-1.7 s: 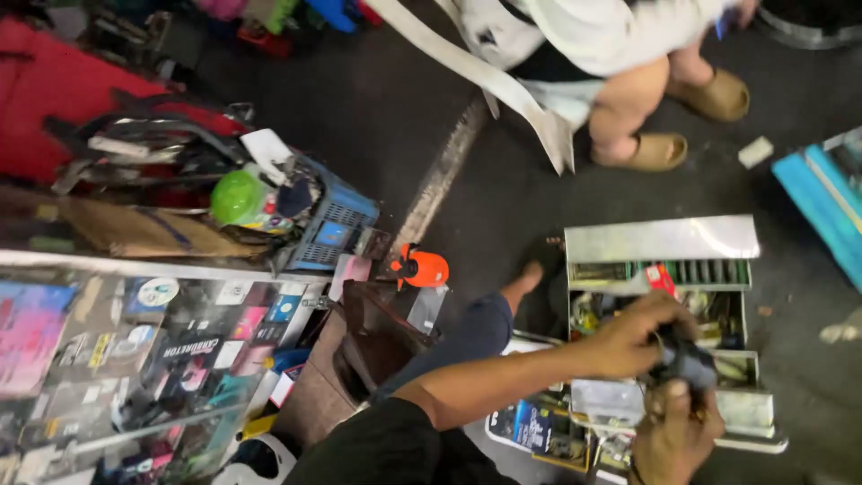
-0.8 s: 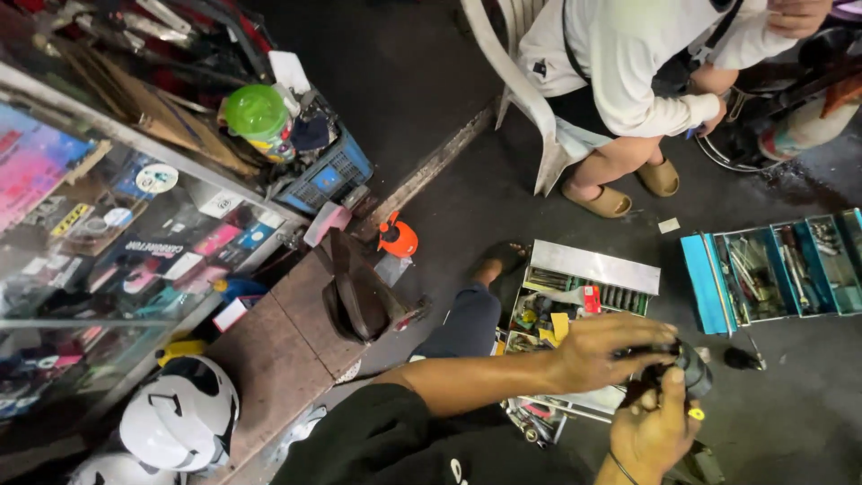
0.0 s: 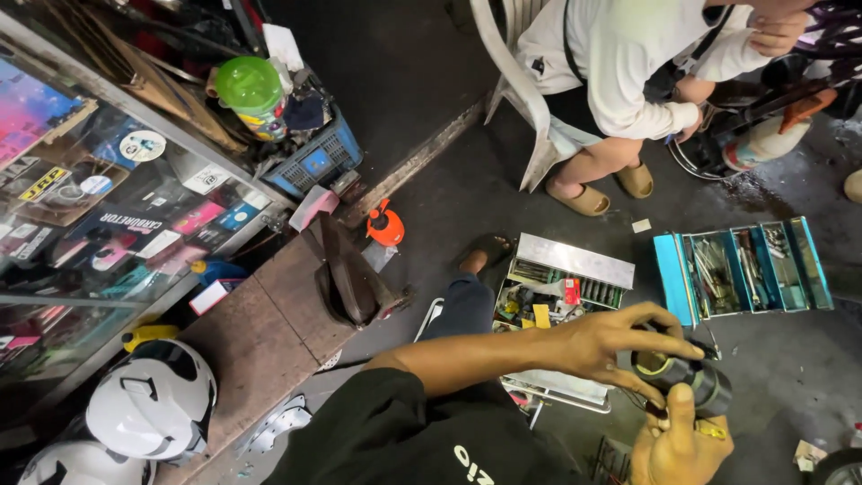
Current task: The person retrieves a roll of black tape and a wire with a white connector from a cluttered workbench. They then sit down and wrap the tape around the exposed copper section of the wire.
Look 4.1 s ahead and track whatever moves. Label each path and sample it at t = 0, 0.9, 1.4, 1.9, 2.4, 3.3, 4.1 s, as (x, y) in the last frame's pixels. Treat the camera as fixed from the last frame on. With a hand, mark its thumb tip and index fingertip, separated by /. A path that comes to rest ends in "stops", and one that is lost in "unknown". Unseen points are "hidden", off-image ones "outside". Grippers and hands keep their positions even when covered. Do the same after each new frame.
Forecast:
stack of black tape rolls: (684, 380) (600, 348) (610, 380) (631, 431) outside outside (510, 426)
wire with white connector: (710, 430) hidden hidden hidden (507, 458) hidden (504, 436)
left hand: (653, 400)/(692, 352) (599, 381)/(628, 334) (615, 405)/(647, 356) (604, 441)/(682, 429) (489, 391)/(486, 389) (488, 415)/(490, 416) (499, 414)/(509, 409)
right hand: (683, 383)/(684, 380) (580, 358)/(601, 348) (567, 379)/(580, 369) (596, 418)/(616, 410) outside outside/(483, 481) (513, 413)/(514, 420)

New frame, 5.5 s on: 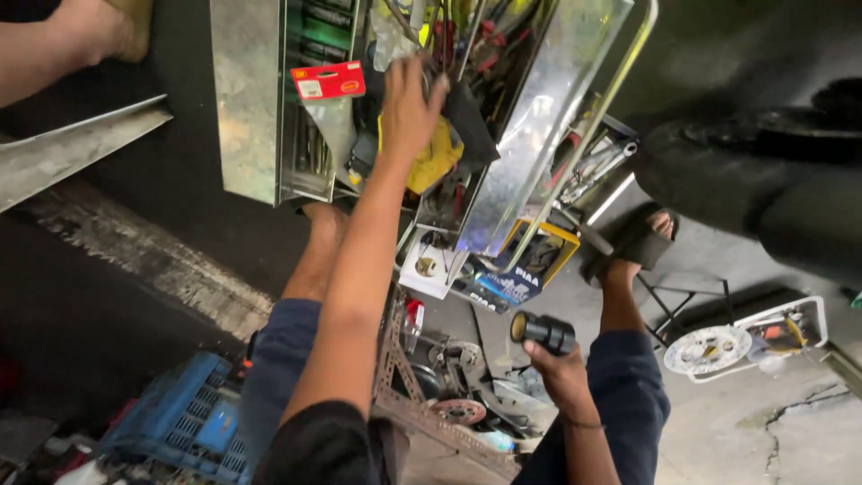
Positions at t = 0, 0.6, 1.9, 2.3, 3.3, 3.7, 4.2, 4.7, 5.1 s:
stack of black tape rolls: (543, 331) (533, 334) (533, 340) (533, 342) (593, 367) outside outside outside outside
wire with white connector: hidden hidden hidden hidden (557, 381) outside outside outside outside
left hand: (443, 79)/(429, 57) (425, 69)/(409, 58) (392, 118)/(386, 91) (363, 114)/(371, 82) (474, 260)/(477, 241) outside outside outside outside
right hand: (526, 343)/(533, 329) (518, 346)/(526, 329) (518, 351)/(528, 332) (519, 355)/(524, 334) (564, 373)/(578, 354) outside outside outside outside

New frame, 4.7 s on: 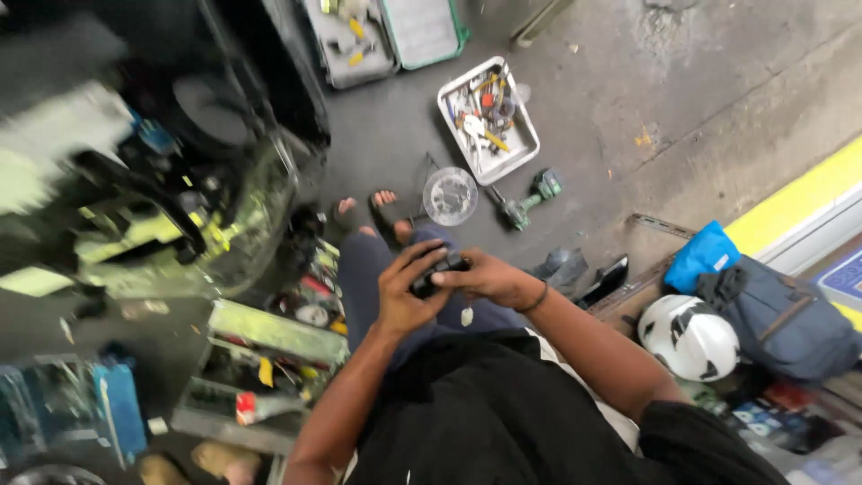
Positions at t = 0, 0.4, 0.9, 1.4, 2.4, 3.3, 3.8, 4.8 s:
stack of black tape rolls: (438, 272) (420, 237) (422, 214) (363, 232) (345, 257) hidden hidden (349, 270)
roll of black tape: hidden hidden hidden hidden hidden (356, 282) (411, 220) (407, 237)
wire with white connector: (467, 310) (442, 287) hidden hidden (363, 189) (383, 184) (416, 196) (400, 227)
left hand: (449, 275)/(446, 250) (418, 248)/(414, 220) (439, 230)/(417, 199) (366, 248)/(332, 229) (349, 257)/(340, 256) (357, 275)/(350, 298) (424, 221)/(401, 234) (389, 291)/(383, 258)
right hand: (430, 276)/(443, 289) (423, 255)/(423, 246) (407, 239)/(415, 236) (367, 251)/(373, 238) (353, 187)/(355, 194) (383, 174)/(380, 170) (414, 209)/(408, 205) (413, 235)/(401, 230)

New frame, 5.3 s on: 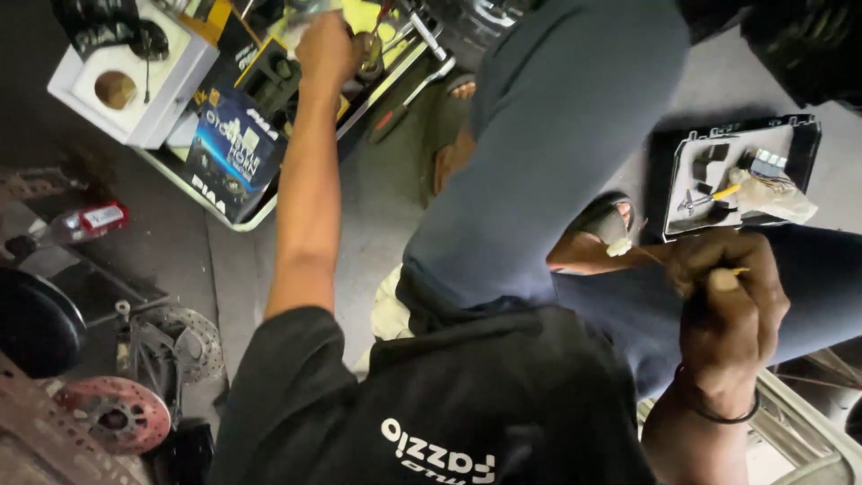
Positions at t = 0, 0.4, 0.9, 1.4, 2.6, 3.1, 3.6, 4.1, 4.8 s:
roll of black tape: (592, 268) (625, 273) (671, 281) (754, 354) (783, 448) (792, 450) (776, 461) (823, 465) outside
wire with white connector: (649, 255) (690, 269) (703, 307) (761, 358) (809, 440) (832, 445) (829, 461) (855, 471) outside
left hand: (366, 35)/(347, 37) (356, 30)/outside (667, 335)/(700, 252) (755, 359)/(772, 359) (781, 469)/(782, 458) (770, 457)/(785, 448) (761, 463)/(789, 442) (816, 467)/(827, 461) outside
right hand: (721, 281)/(692, 268) (721, 278)/(698, 271) (660, 300)/(655, 298) (738, 356)/(725, 336) (796, 458)/(757, 426) (821, 459)/(767, 424) (802, 476)/(752, 424) (818, 483)/(796, 425) outside/(846, 398)

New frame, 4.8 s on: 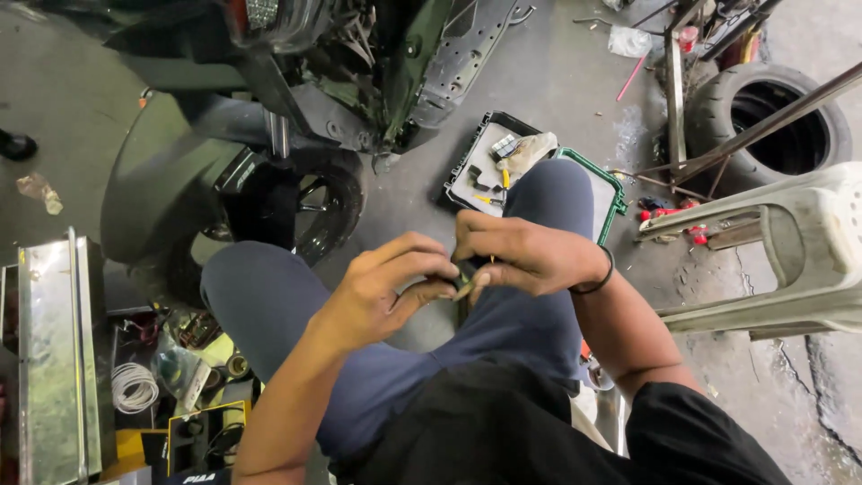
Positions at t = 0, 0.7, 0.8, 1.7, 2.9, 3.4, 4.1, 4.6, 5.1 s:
roll of black tape: (465, 279) (461, 270) (462, 270) (458, 278) (455, 277) (459, 281) (454, 247) (433, 256) (410, 266)
wire with white connector: (492, 259) (487, 251) (483, 252) (482, 260) (477, 252) (480, 246) (423, 202) (392, 243) (380, 238)
left hand: (453, 282)/(458, 273) (449, 277)/(451, 275) (446, 278)/(450, 277) (447, 286)/(442, 289) (429, 280)/(441, 272) (437, 298)/(441, 247) (465, 247)/(460, 244) (441, 260)/(443, 260) (415, 253)/(417, 259)
right hand: (473, 274)/(455, 270) (466, 270)/(454, 264) (466, 272)/(453, 269) (465, 278)/(447, 275) (464, 271)/(444, 271) (462, 263)/(438, 272) (466, 185)/(425, 164) (473, 231)/(469, 206) (458, 241)/(458, 234)

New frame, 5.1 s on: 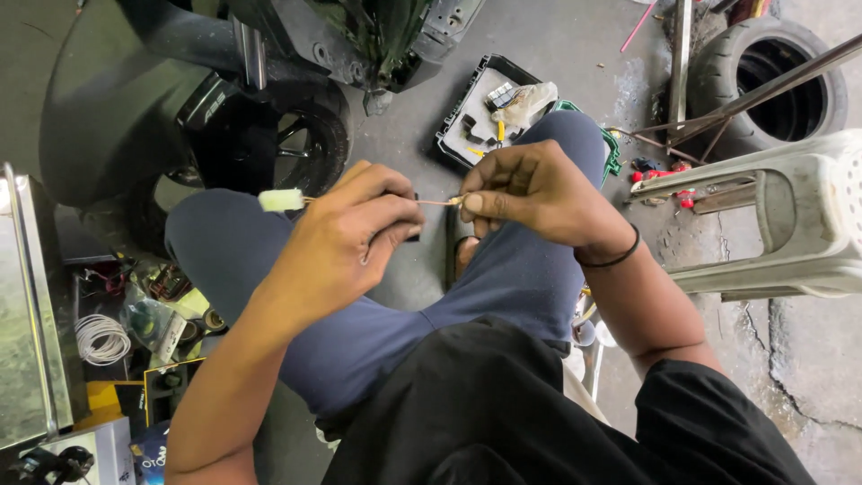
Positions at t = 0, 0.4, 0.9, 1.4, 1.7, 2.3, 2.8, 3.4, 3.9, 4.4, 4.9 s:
roll of black tape: (411, 234) (431, 195) (429, 192) (422, 184) (424, 182) (432, 214) (442, 214) (418, 186) (429, 219) (413, 183) (411, 183)
wire with white connector: (377, 201) (395, 197) (388, 214) (358, 198) (347, 176) (339, 185) (333, 206) (315, 212) (303, 262) (437, 210) (433, 216)
left hand: (417, 219)/(419, 227) (433, 214)/(438, 221) (428, 208)/(434, 208) (423, 200)/(419, 207) (419, 201)/(423, 199) (432, 208)/(427, 211) (450, 225)/(436, 204) (451, 216)/(431, 154) (444, 245)/(428, 203) (432, 212)/(431, 162) (433, 207)/(425, 174)
right hand: (463, 207)/(462, 199) (453, 200)/(453, 203) (440, 209)/(443, 209) (438, 208)/(438, 211) (437, 213)/(438, 211) (448, 213)/(444, 210) (458, 204)/(459, 202) (453, 207)/(449, 209) (441, 203)/(446, 204) (441, 210)/(444, 211) (433, 214)/(439, 210)

